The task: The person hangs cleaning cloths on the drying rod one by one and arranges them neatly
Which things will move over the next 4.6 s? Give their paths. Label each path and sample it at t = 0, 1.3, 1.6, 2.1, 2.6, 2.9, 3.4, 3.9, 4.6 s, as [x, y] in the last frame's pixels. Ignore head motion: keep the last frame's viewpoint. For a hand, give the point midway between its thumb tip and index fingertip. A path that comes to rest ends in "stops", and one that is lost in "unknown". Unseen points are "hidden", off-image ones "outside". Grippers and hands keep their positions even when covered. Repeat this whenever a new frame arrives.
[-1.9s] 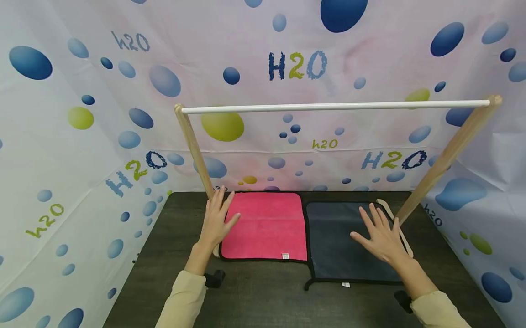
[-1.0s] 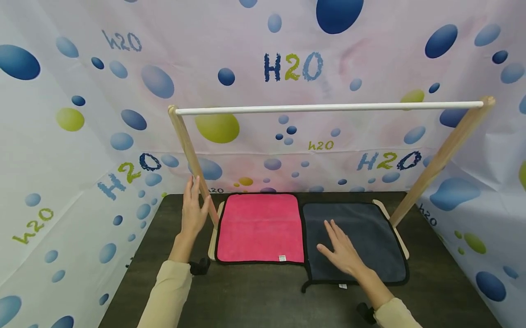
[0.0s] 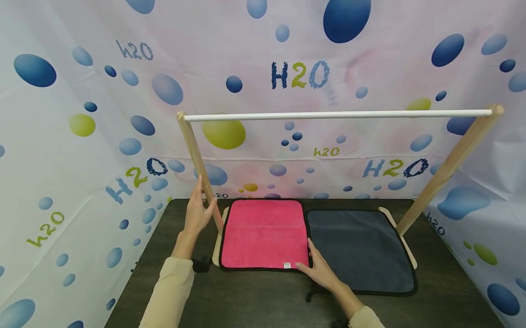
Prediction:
right hand: [302, 251] [298, 251] [303, 248] [304, 250] [304, 253] [301, 252] [302, 245] [299, 240] [293, 223]

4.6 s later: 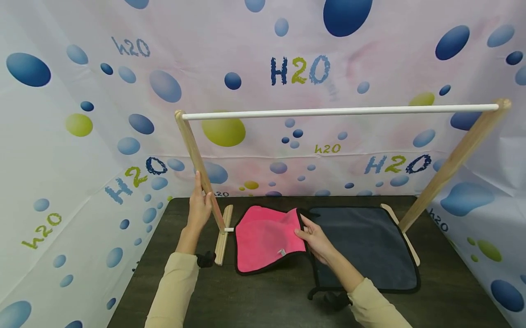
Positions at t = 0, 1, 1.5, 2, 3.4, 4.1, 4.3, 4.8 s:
pink cleaning cloth: [268, 238] [280, 231] [287, 220] [292, 207] [285, 179] [286, 151] [285, 146] [283, 122]
right hand: [294, 222] [293, 205] [297, 192] [300, 179] [281, 146] [277, 117] [275, 108] [284, 68]

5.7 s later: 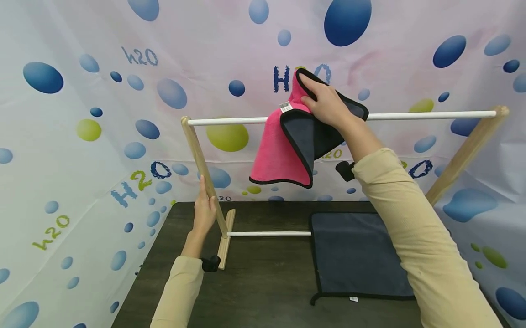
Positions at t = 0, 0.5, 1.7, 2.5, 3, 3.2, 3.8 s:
pink cleaning cloth: [298, 134] hidden [297, 135] [295, 134] [288, 124] [290, 122] [273, 123]
left hand: [206, 186] [206, 187] [255, 192] [247, 165] [227, 143] [228, 139] unknown

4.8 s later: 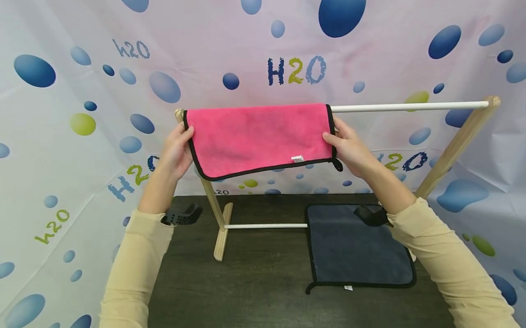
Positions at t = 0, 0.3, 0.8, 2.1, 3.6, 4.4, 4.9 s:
left hand: [194, 122] [198, 135] [186, 117] [190, 136] [193, 167] [201, 183] [204, 186]
right hand: [321, 123] [313, 132] [307, 137] [316, 113] [319, 164] [327, 184] [330, 196]

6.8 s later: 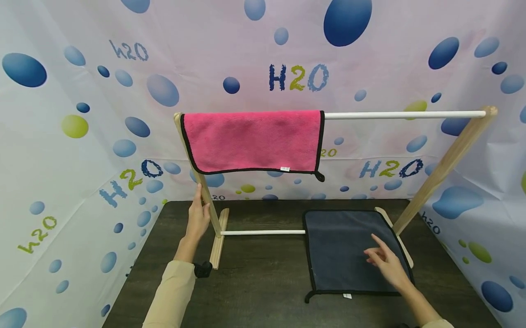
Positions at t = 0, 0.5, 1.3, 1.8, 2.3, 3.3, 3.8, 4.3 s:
right hand: [371, 243] [386, 249] [404, 258] [410, 259] [410, 257] unknown

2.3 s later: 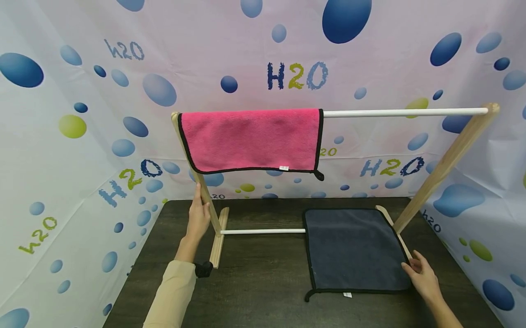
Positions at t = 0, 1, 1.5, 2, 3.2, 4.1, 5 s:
gray and yellow cleaning cloth: [356, 250] hidden hidden [354, 250] [351, 244] [363, 221] [369, 205]

